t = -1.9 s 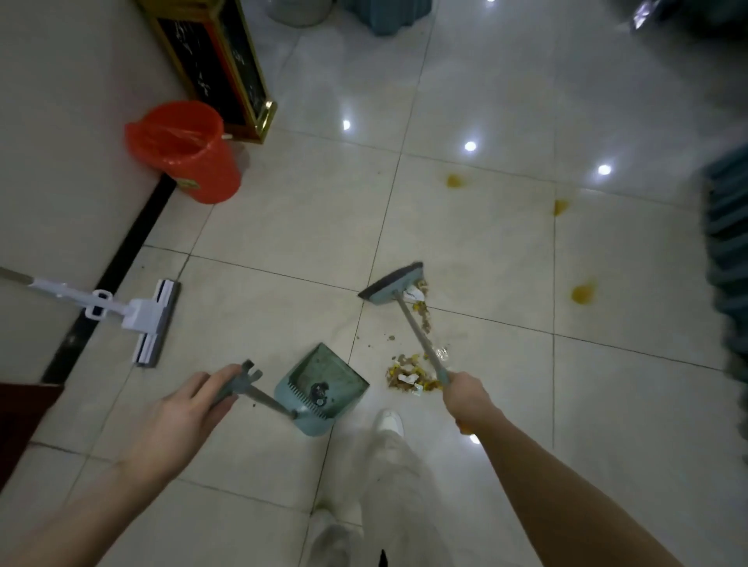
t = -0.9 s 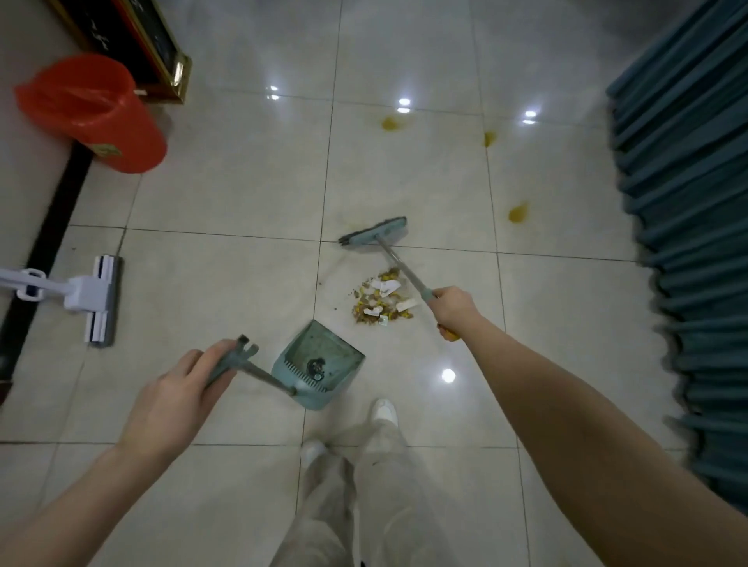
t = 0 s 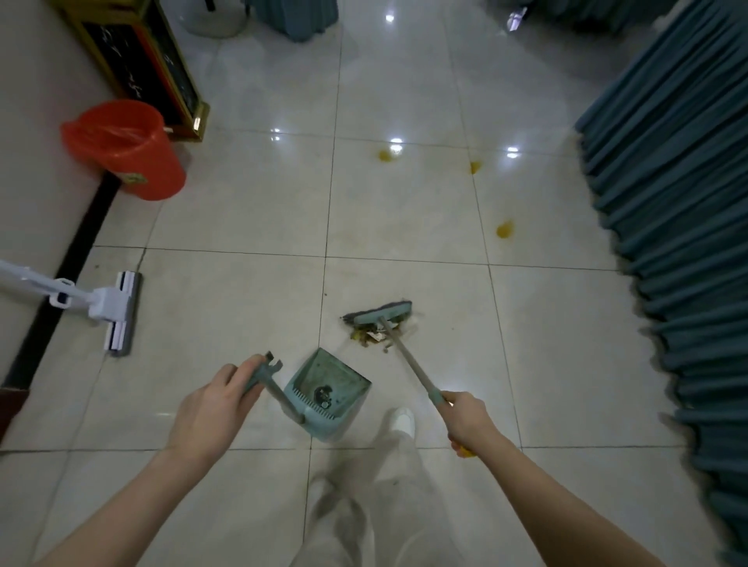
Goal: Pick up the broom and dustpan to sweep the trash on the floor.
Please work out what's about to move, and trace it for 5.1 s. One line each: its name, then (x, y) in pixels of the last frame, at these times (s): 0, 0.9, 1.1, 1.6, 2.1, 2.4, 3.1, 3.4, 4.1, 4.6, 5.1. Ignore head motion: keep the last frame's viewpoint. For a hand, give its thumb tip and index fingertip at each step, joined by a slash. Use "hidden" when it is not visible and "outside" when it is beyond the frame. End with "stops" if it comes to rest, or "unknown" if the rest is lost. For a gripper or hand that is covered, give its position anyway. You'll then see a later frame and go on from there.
teal broom: (408, 357) (388, 327) (422, 352) (429, 344) (462, 332) (480, 308) (456, 340) (430, 387) (444, 385) (450, 470) (477, 460)
teal long-handled dustpan: (324, 395) (308, 371) (311, 377) (331, 388) (379, 372) (420, 355) (440, 372) (411, 399) (418, 422) (427, 446) (422, 456)
pile of food scraps and paper: (374, 333) (378, 314) (392, 323) (385, 330) (385, 330) (385, 330) (389, 331) (383, 344) (384, 344) (384, 388) (376, 397)
left hand: (265, 386)/(262, 362) (259, 381)/(252, 364) (261, 384)/(258, 364) (283, 391)/(288, 360) (332, 367)/(334, 340) (363, 351)/(364, 324) (395, 383)/(394, 357) (372, 414)/(366, 388) (402, 417)/(395, 393) (404, 420)/(396, 397) (386, 433)/(379, 410)
right hand: (442, 399)/(435, 401) (448, 361)/(440, 363) (486, 387)/(481, 387) (462, 383)/(465, 394) (482, 369)/(480, 383) (500, 338)/(494, 347) (476, 379)/(467, 388) (453, 447)/(441, 447) (458, 438)/(445, 434) (487, 552)/(465, 542) (526, 516)/(515, 508)

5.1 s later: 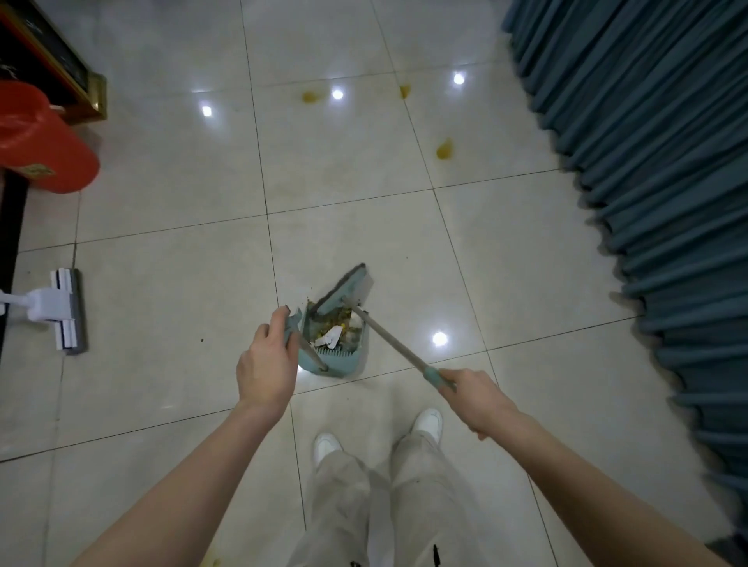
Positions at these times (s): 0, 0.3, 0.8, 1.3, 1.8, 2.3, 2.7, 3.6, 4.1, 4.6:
teal broom: (392, 341) (368, 305) (365, 351) (389, 360) (396, 351) (404, 417) (409, 374) (405, 403) (366, 335) (397, 400)
teal long-handled dustpan: (332, 346) (325, 348) (322, 350) (318, 364) (311, 380) (320, 394) (334, 404) (326, 405) (320, 406) (322, 414)
pile of food scraps and paper: (335, 332) (330, 335) (326, 338) (332, 348) (334, 355) (331, 365) (333, 365) (329, 378) (327, 372) (331, 378)
left hand: (291, 331)/(283, 313) (284, 339)/(275, 321) (283, 336)/(274, 319) (279, 356)/(272, 334) (283, 375)/(276, 351) (291, 378)/(281, 356) (298, 397)/(287, 375) (287, 403)/(275, 383) (285, 411)/(270, 389) (286, 411)/(272, 388)
right hand: (437, 375)/(433, 375) (398, 336)/(396, 342) (409, 406)/(399, 398) (440, 399)/(440, 393) (418, 406)/(415, 408) (461, 491)/(448, 475) (465, 419)/(460, 418) (471, 466)/(460, 445) (415, 372)/(422, 384) (464, 454)/(457, 438)

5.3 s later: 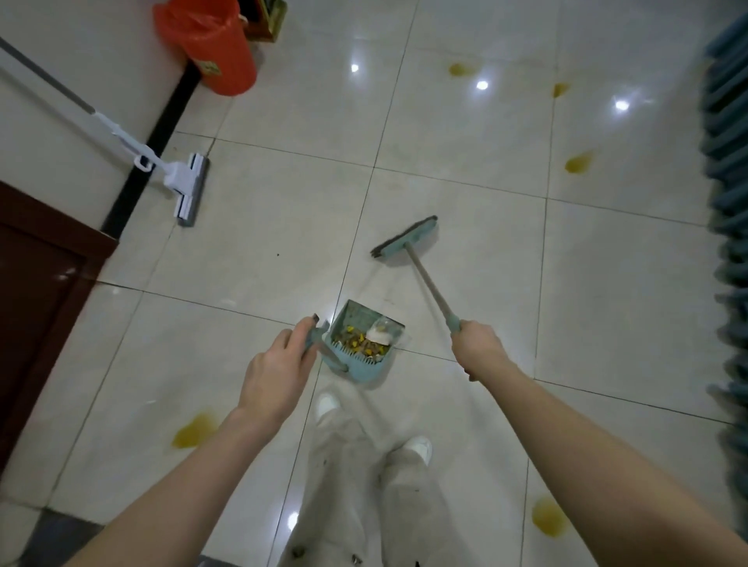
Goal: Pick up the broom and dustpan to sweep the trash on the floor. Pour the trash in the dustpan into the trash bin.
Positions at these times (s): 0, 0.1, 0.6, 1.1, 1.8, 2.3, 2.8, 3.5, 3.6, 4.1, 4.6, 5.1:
teal broom: (428, 281) (429, 299) (408, 387) (410, 347) (401, 392) (398, 279) (399, 363) (454, 284) (462, 260) (392, 125) outside outside
teal long-handled dustpan: (360, 344) (356, 341) (330, 347) (320, 357) (314, 362) (310, 342) (320, 343) (325, 317) (325, 296) (277, 125) outside outside
pile of food scraps and paper: (363, 340) (360, 337) (334, 346) (323, 355) (317, 359) (312, 340) (322, 338) (328, 312) (327, 294) (281, 123) outside outside
left hand: (314, 349)/(309, 322) (315, 343)/(309, 317) (315, 334)/(312, 309) (307, 340)/(306, 315) (292, 336)/(290, 313) (275, 341)/(271, 315) (288, 336)/(285, 310) (236, 293)/(225, 270) (235, 276)/(223, 251) (193, 102)/(177, 85) outside outside
right hand: (462, 335)/(459, 342) (464, 356)/(457, 356) (457, 475)/(457, 452) (427, 416)/(427, 419) (446, 473)/(448, 475) (429, 327)/(429, 341) (447, 439)/(450, 422) (524, 354)/(515, 350) (533, 319)/(526, 322) (447, 149)/(450, 161) outside outside

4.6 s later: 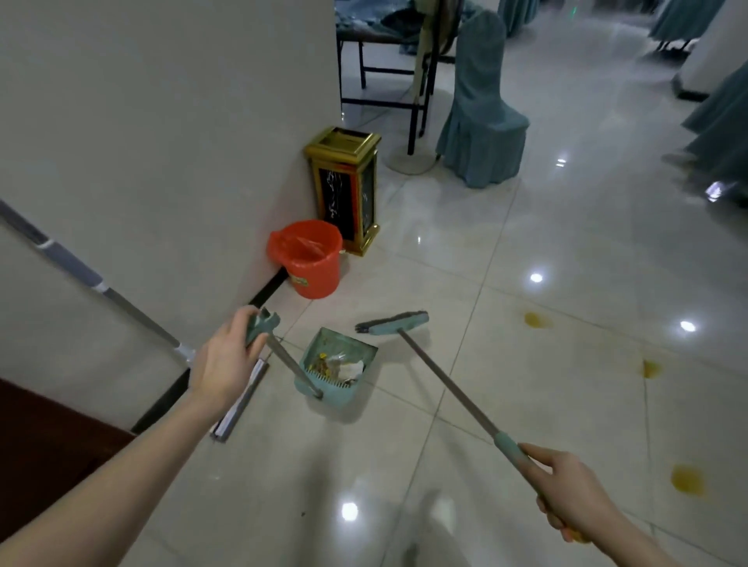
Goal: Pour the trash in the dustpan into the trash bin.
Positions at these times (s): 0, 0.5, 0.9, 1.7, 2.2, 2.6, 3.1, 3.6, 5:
teal broom: (450, 385) (432, 217) (386, 165) (386, 152) (382, 163) (391, 159) (395, 157) (389, 167) (383, 192)
teal long-handled dustpan: (334, 368) (337, 207) (311, 154) (329, 140) (341, 142) (345, 144) stops
pile of food scraps and paper: (338, 369) (342, 208) (315, 155) (334, 145) (347, 147) (353, 148) (351, 148) (351, 148) (349, 175)
left hand: (266, 336)/(256, 317) (263, 163)/(254, 144) (285, 118)/(285, 103) (313, 113)/(335, 104) (342, 117)/(361, 121) (349, 122)/(367, 122) (350, 114)/(368, 121) (347, 113)/(364, 121) (355, 117)/(364, 115)
right hand: (513, 447)/(513, 442) (488, 240)/(482, 239) (434, 181)/(428, 179) (423, 158)/(421, 163) (418, 179)/(413, 178) (426, 174)/(420, 177) (431, 173)/(424, 174) (429, 185)/(420, 181) (425, 222)/(412, 209)

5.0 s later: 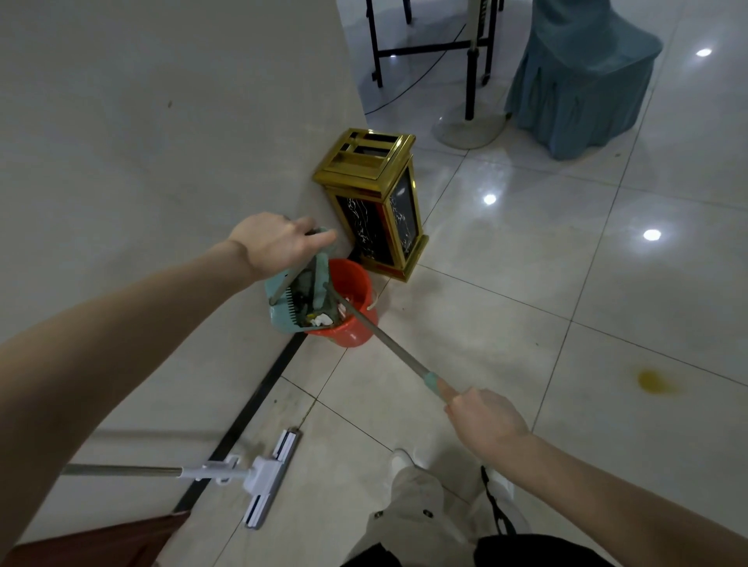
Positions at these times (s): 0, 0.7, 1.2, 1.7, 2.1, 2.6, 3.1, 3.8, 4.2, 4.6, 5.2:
teal broom: (383, 338) (378, 334) (401, 339) (383, 350) (395, 339) (411, 339) (398, 331) (310, 414) (286, 411) (273, 367) (294, 311)
teal long-handled dustpan: (298, 300) (301, 298) (306, 308) (302, 311) (303, 309) (285, 331) (279, 376) (156, 474) (144, 452) (197, 389) (247, 326)
left hand: (310, 241)/(330, 227) (318, 244)/(355, 231) (308, 255)/(348, 244) (311, 255)/(351, 243) (304, 258)/(342, 249) (231, 259)/(247, 231) (153, 300)/(165, 261) (89, 397)/(96, 371) (119, 389)/(131, 372) (165, 345)/(180, 329) (237, 294)/(265, 282)
right hand: (456, 402)/(434, 366) (436, 388)/(425, 368) (468, 386)/(455, 360) (450, 398)/(437, 372) (461, 389)/(449, 369) (489, 376)/(478, 360) (489, 362)/(474, 335) (385, 429)/(387, 416) (344, 421)/(343, 413) (298, 358)/(303, 350) (311, 287)/(312, 283)

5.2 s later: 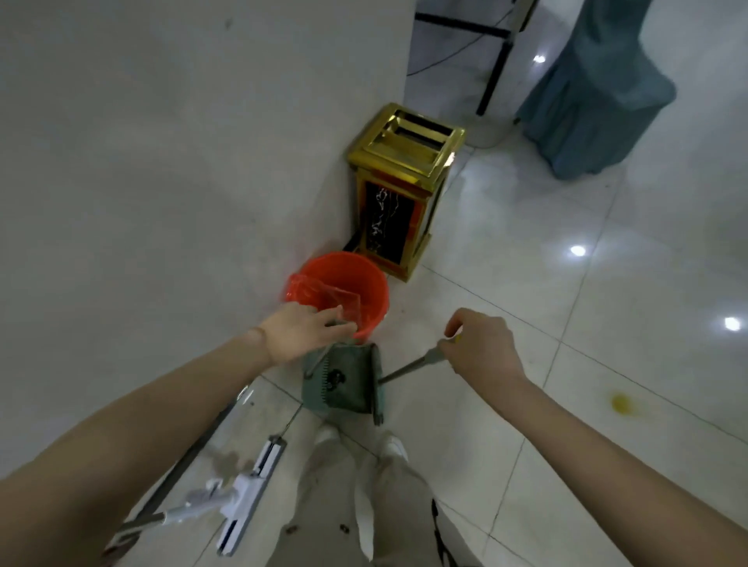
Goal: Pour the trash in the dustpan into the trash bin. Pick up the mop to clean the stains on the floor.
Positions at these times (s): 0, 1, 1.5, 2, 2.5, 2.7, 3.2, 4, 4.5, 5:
teal broom: (410, 367) (447, 312) (445, 282) (454, 269) (454, 265) (452, 267) (418, 299) hidden hidden hidden
teal long-handled dustpan: (335, 378) (411, 336) (418, 343) (424, 339) (429, 338) (424, 341) (403, 352) hidden hidden hidden
white sponge mop: (158, 519) (158, 519) (158, 519) (158, 519) (158, 519) (158, 519) (158, 519) (158, 519) outside outside
left hand: (315, 328)/(357, 318) (428, 298)/(439, 283) (455, 314)/(433, 284) (459, 296)/(437, 289) (458, 290)/(442, 291) (462, 301)/(450, 270) (381, 282)/(377, 264) outside outside outside
right hand: (447, 344)/(447, 338) (465, 271)/(483, 277) (458, 241)/(477, 250) (471, 216)/(494, 231) (466, 214)/(490, 227) (465, 221)/(489, 215) (413, 233)/(414, 200) outside outside outside

